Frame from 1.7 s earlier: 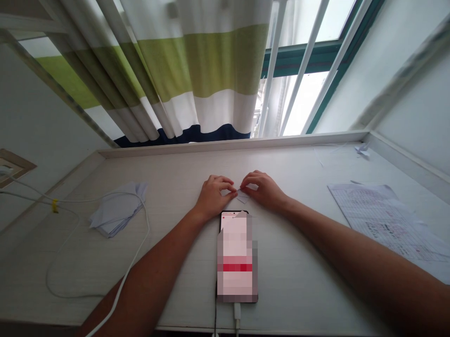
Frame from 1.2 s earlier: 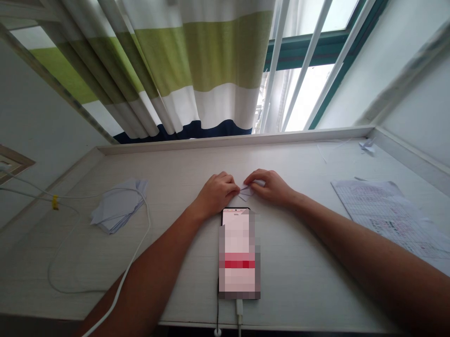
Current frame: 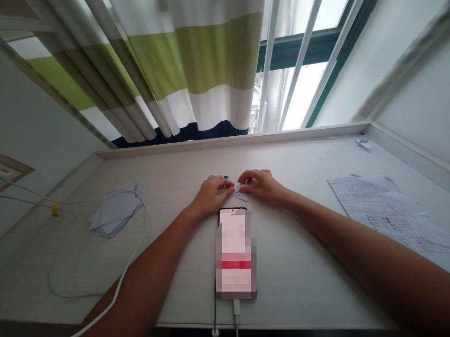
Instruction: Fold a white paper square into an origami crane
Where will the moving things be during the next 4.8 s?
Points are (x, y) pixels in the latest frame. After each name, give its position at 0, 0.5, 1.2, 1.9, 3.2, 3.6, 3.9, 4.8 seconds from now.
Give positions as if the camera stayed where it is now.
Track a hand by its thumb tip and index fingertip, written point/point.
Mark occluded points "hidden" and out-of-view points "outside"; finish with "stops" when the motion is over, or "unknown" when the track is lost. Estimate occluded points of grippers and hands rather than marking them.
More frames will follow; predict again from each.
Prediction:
small folded white origami paper: (239, 191) (239, 183) (242, 187) (236, 179) (238, 186) (237, 187) (237, 188) (238, 183)
left hand: (234, 189)/(234, 188) (234, 184)/(238, 187) (243, 191)/(241, 196) (241, 187)/(238, 189) (235, 184)/(236, 180) (237, 185)/(235, 177) (237, 185)/(235, 179) (241, 186)/(234, 181)
right hand: (241, 187)/(240, 185) (238, 180)/(241, 173) (237, 178)/(238, 180) (238, 179)/(238, 177) (236, 184)/(236, 170) (236, 187)/(233, 174) (236, 187)/(233, 175) (235, 183)/(237, 182)

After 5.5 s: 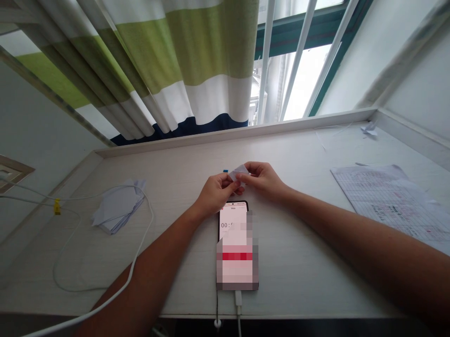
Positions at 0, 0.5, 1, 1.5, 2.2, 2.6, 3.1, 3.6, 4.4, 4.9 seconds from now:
left hand: (245, 181)/(241, 184) (248, 185)/(239, 191) (245, 181)/(239, 190) (239, 182)/(234, 172) (236, 177)/(237, 180) (239, 175)/(236, 180) (238, 172)/(235, 176) (240, 174)/(237, 178) (240, 176)/(239, 166) (237, 174)/(236, 172)
right hand: (234, 176)/(237, 177) (239, 167)/(240, 180) (241, 162)/(241, 177) (238, 168)/(241, 171) (239, 168)/(236, 168) (238, 173)/(236, 174) (242, 166)/(238, 162) (238, 168)/(238, 166) (237, 168)/(239, 169) (235, 173)/(237, 175)

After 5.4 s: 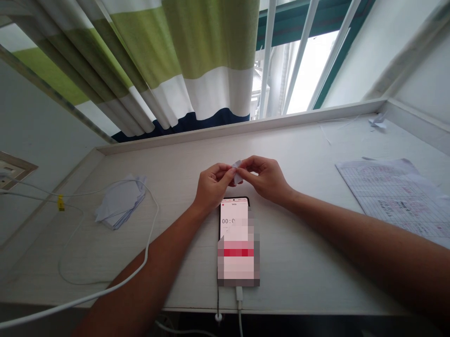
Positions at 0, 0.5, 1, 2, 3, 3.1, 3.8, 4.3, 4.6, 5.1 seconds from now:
small folded white origami paper: (237, 171) (236, 168) (238, 169) (236, 161) (239, 164) (240, 165) (237, 165) (238, 162) (235, 162) (232, 166)
left hand: (237, 168)/(235, 171) (233, 163)/(232, 169) (237, 165)/(233, 168) (236, 166)/(240, 176) (244, 173)/(248, 171) (246, 175)/(248, 173) (240, 167)/(241, 169) (241, 167)/(240, 167) (241, 169)/(241, 171) (236, 164)/(235, 169)
right hand: (234, 169)/(238, 170) (232, 169)/(232, 172) (235, 170)/(234, 176) (243, 168)/(236, 161) (239, 164)/(240, 167) (239, 163)/(240, 166) (240, 164)/(241, 167) (239, 162)/(242, 165) (238, 164)/(238, 164) (237, 174)/(231, 174)

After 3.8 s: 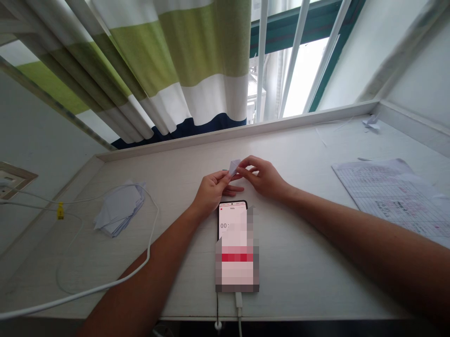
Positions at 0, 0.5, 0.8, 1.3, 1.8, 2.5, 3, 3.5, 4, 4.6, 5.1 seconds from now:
right hand: (237, 168)/(238, 171) (236, 166)/(239, 169) (234, 168)/(235, 168) (234, 178)/(228, 178) (232, 171)/(237, 170) (233, 167)/(235, 169) (232, 170)/(231, 167) (234, 168)/(233, 172) (235, 168)/(238, 174) (240, 161)/(239, 173) (234, 167)/(233, 171)

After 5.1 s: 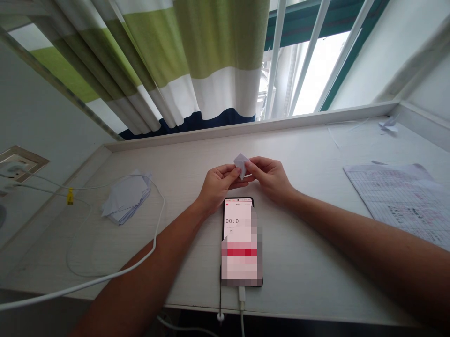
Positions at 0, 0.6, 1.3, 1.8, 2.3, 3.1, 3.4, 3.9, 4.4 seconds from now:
small folded white origami paper: (240, 165) (243, 165) (244, 165) (241, 164) (242, 165) (241, 165) (239, 163) (243, 166) (247, 171)
left hand: (246, 167)/(245, 169) (252, 174)/(251, 168) (254, 179)/(254, 168) (250, 173)/(250, 167) (250, 172)/(249, 171) (249, 171)/(246, 173) (245, 168)/(244, 171) (245, 171)/(245, 167) (247, 171)/(254, 171)
right hand: (244, 163)/(241, 168) (243, 163)/(243, 166) (245, 161)/(246, 167) (251, 157)/(246, 171) (244, 165)/(245, 172) (249, 161)/(246, 169) (249, 167)/(245, 169) (242, 170)/(241, 157) (247, 162)/(249, 169)

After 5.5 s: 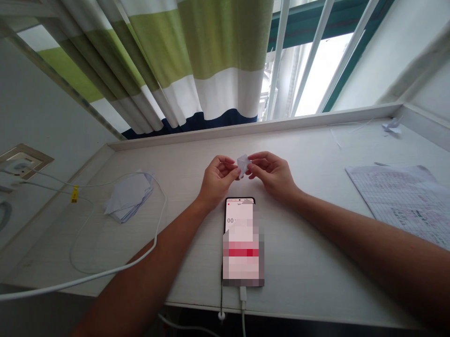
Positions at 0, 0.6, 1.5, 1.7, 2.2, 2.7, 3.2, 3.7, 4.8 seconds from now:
left hand: (244, 168)/(234, 164) (246, 170)/(236, 165) (243, 166)/(242, 169) (242, 167)/(242, 171) (243, 169)/(244, 176) (247, 169)/(245, 177) (253, 175)/(250, 179) (253, 174)/(252, 183) (241, 165)/(243, 170)
right hand: (247, 165)/(249, 159) (247, 165)/(252, 164) (243, 171)/(242, 169) (243, 170)/(243, 171) (244, 169)/(245, 170) (244, 170)/(246, 168) (246, 168)/(248, 162) (247, 165)/(253, 164) (246, 168)/(246, 164)

